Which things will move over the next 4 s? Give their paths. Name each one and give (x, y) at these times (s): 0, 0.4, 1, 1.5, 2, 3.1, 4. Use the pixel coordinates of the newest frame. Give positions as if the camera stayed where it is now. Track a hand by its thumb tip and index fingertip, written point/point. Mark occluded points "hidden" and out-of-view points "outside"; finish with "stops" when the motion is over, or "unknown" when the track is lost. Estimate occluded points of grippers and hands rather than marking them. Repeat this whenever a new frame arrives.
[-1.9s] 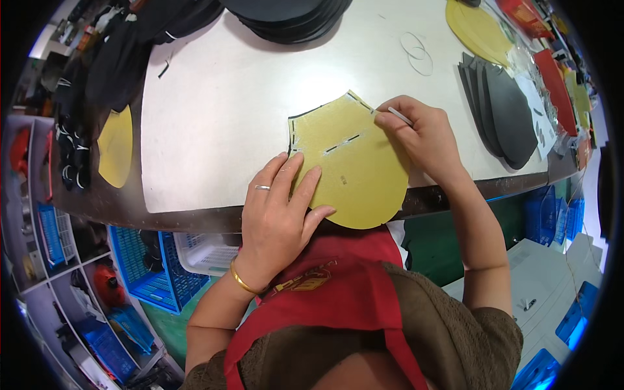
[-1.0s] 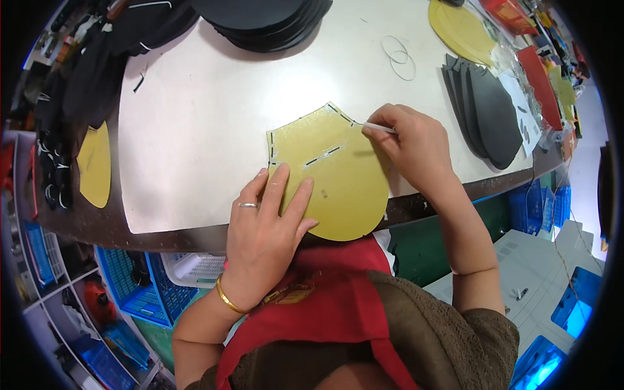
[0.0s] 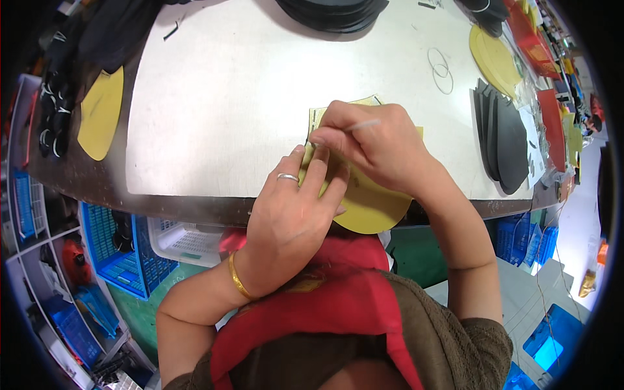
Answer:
yellow slotted pattern template: (363, 185) (357, 167) (353, 164) (351, 175) (350, 164) (379, 164) (364, 167)
thin silver marking pen: (349, 129) (404, 100) (423, 115) (380, 150) hidden (445, 135) (418, 116)
black fabric panel: (326, 4) (326, 4) (326, 4) (326, 4) (326, 4) (332, 132) hidden
left hand: (333, 206)/(339, 167) (322, 210)/(342, 170) (318, 206)/(341, 165) (321, 210)/(342, 170) (310, 201)/(334, 166) (342, 217)/(360, 188) (324, 210)/(333, 172)
right hand: (315, 135)/(330, 132) (394, 92)/(391, 101) (403, 107)/(404, 115) (348, 151)/(359, 149) (375, 129)/(381, 124) (423, 131)/(415, 129) (400, 119)/(406, 118)

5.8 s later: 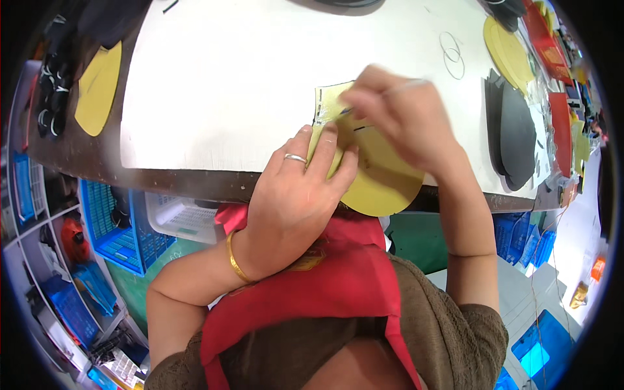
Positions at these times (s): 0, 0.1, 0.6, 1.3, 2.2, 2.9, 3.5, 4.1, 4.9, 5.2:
yellow slotted pattern template: (369, 152) (373, 147) (369, 148) (372, 149) (402, 142) (430, 118) (369, 146) (369, 146) (376, 158) (378, 146)
thin silver marking pen: (378, 96) (435, 65) (459, 93) hidden hidden hidden (431, 114) (435, 103) (372, 97) (442, 80)
black fabric panel: outside outside outside outside outside (381, 143) hidden hidden hidden hidden
left hand: (333, 181)/(349, 146) (332, 184)/(351, 149) (326, 193)/(357, 145) (330, 188)/(358, 145) (330, 145)/(355, 114) (362, 212)/(379, 195) (332, 189)/(336, 142) (328, 190)/(347, 146) (346, 194)/(359, 148) (344, 196)/(361, 148)
right hand: (347, 89)/(353, 95) (409, 59)/(396, 68) (435, 78)/(429, 90) (434, 92)/(428, 94) (456, 121)/(454, 108) (497, 130)/(490, 120) (416, 117)/(419, 110) (426, 107)/(432, 106) (335, 101)/(347, 99) (411, 67)/(406, 74)

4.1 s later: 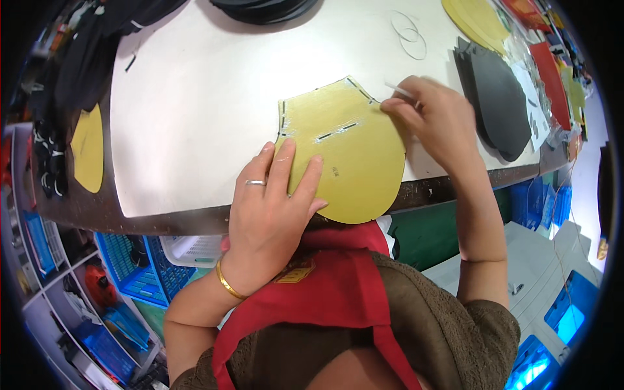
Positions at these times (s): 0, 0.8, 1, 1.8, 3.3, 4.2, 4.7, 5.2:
yellow slotted pattern template: (340, 152) (347, 164) (347, 152) (340, 152) (375, 138) (336, 153) stops
thin silver marking pen: (401, 91) (324, 106) (393, 66) (418, 84) (471, 113) (400, 96) (438, 75) (308, 57)
black fabric panel: (259, 4) (259, 4) (259, 4) (259, 4) (300, 151) hidden hidden hidden
left hand: (311, 204)/(315, 159) (327, 204)/(326, 158) (325, 207)/(328, 158) (311, 205)/(327, 152) (336, 230)/(352, 213) (303, 204)/(297, 160) (309, 202)/(311, 162) (315, 199)/(311, 163)
right hand: (392, 98)/(399, 94) (286, 122)/(303, 113) (355, 64)/(356, 71) (381, 81)/(387, 84) (439, 99)/(431, 90) (383, 104)/(386, 103) (400, 70)/(398, 64) (270, 76)/(290, 75)

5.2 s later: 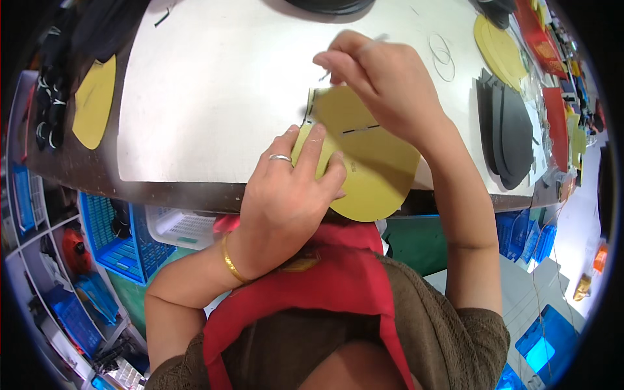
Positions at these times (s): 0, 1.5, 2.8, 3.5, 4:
yellow slotted pattern template: (361, 151) (356, 149) (519, 141) (356, 150) (356, 151)
thin silver marking pen: (357, 54) (435, 105) (556, 157) (419, 120) (429, 115)
left hand: (330, 192)/(334, 155) (315, 193)/(339, 144) outside (315, 189)/(321, 141) (313, 194)/(324, 144)
right hand: (319, 62)/(333, 66) (418, 92)/(415, 97) (547, 154)/(547, 155) (401, 113)/(400, 108) (411, 119)/(413, 118)

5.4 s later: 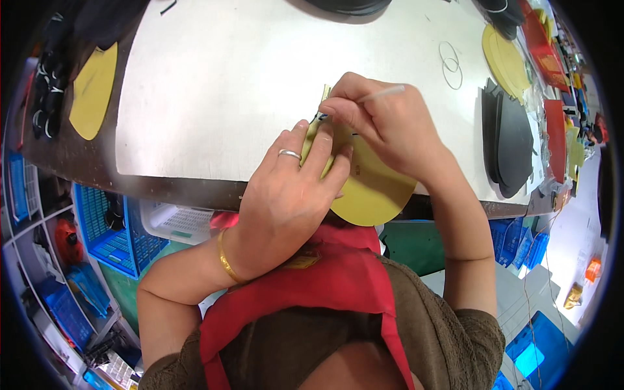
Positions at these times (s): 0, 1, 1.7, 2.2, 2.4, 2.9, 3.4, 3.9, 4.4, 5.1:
yellow slotted pattern template: (365, 166) (364, 155) (363, 154) (361, 154) (364, 150) (511, 142) (400, 135) (365, 154) stops
thin silver marking pen: (365, 100) (445, 85) (444, 114) (417, 123) (452, 99) (546, 163) (500, 141) (422, 120) (433, 117) (402, 106)
black fabric panel: outside outside outside outside outside outside (344, 159) hidden hidden hidden
left hand: (327, 190)/(342, 148) (318, 189)/(347, 150) (315, 184)/(346, 147) (316, 184)/(350, 144) (317, 181)/(353, 142) (325, 5)/outside (350, 229)/(370, 216) (321, 202)/(327, 158) (319, 196)/(327, 158) (319, 190)/(331, 156)
right hand: (330, 102)/(339, 102) (424, 69)/(412, 81) (419, 101)/(419, 104) (393, 112)/(401, 114) (439, 96)/(430, 99) (542, 156)/(539, 156) (471, 125)/(464, 119) (405, 117)/(408, 114) (416, 122)/(419, 120) (395, 100)/(391, 91)

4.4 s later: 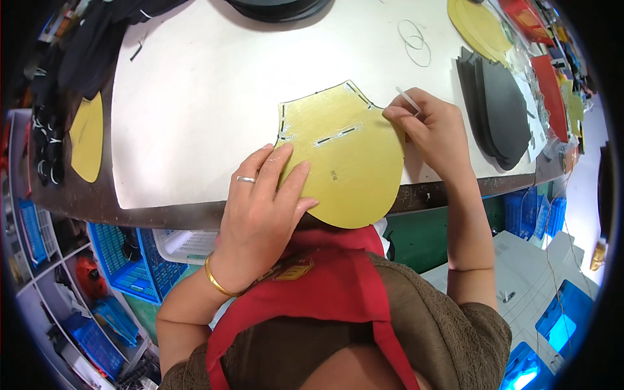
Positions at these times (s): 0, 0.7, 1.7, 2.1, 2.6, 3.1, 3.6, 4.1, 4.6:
yellow slotted pattern template: (340, 156) (339, 155) (341, 154) (339, 154) (336, 161) (356, 157) (517, 120) (347, 151) (349, 151)
thin silver marking pen: (408, 99) (362, 97) (394, 72) (413, 94) (358, 132) (411, 119) (564, 145) (413, 101) (401, 114)
black fabric panel: (278, 4) (278, 4) (278, 4) (278, 4) (278, 4) (278, 4) (298, 16) hidden hidden
left hand: (303, 202)/(301, 164) (303, 197)/(305, 161) (304, 196)/(326, 160) (298, 194)/(321, 157) (301, 191)/(321, 155) (305, 189)/(326, 154) (295, 82)/(310, 66) (312, 205)/(308, 160) (312, 202)/(307, 157)
right hand: (390, 109)/(394, 107) (353, 93)/(349, 85) (369, 64)/(365, 73) (387, 86)/(390, 93) (328, 131)/(343, 125) (403, 114)/(406, 107) (553, 135)/(547, 128) (388, 105)/(386, 100) (388, 106)/(391, 98)

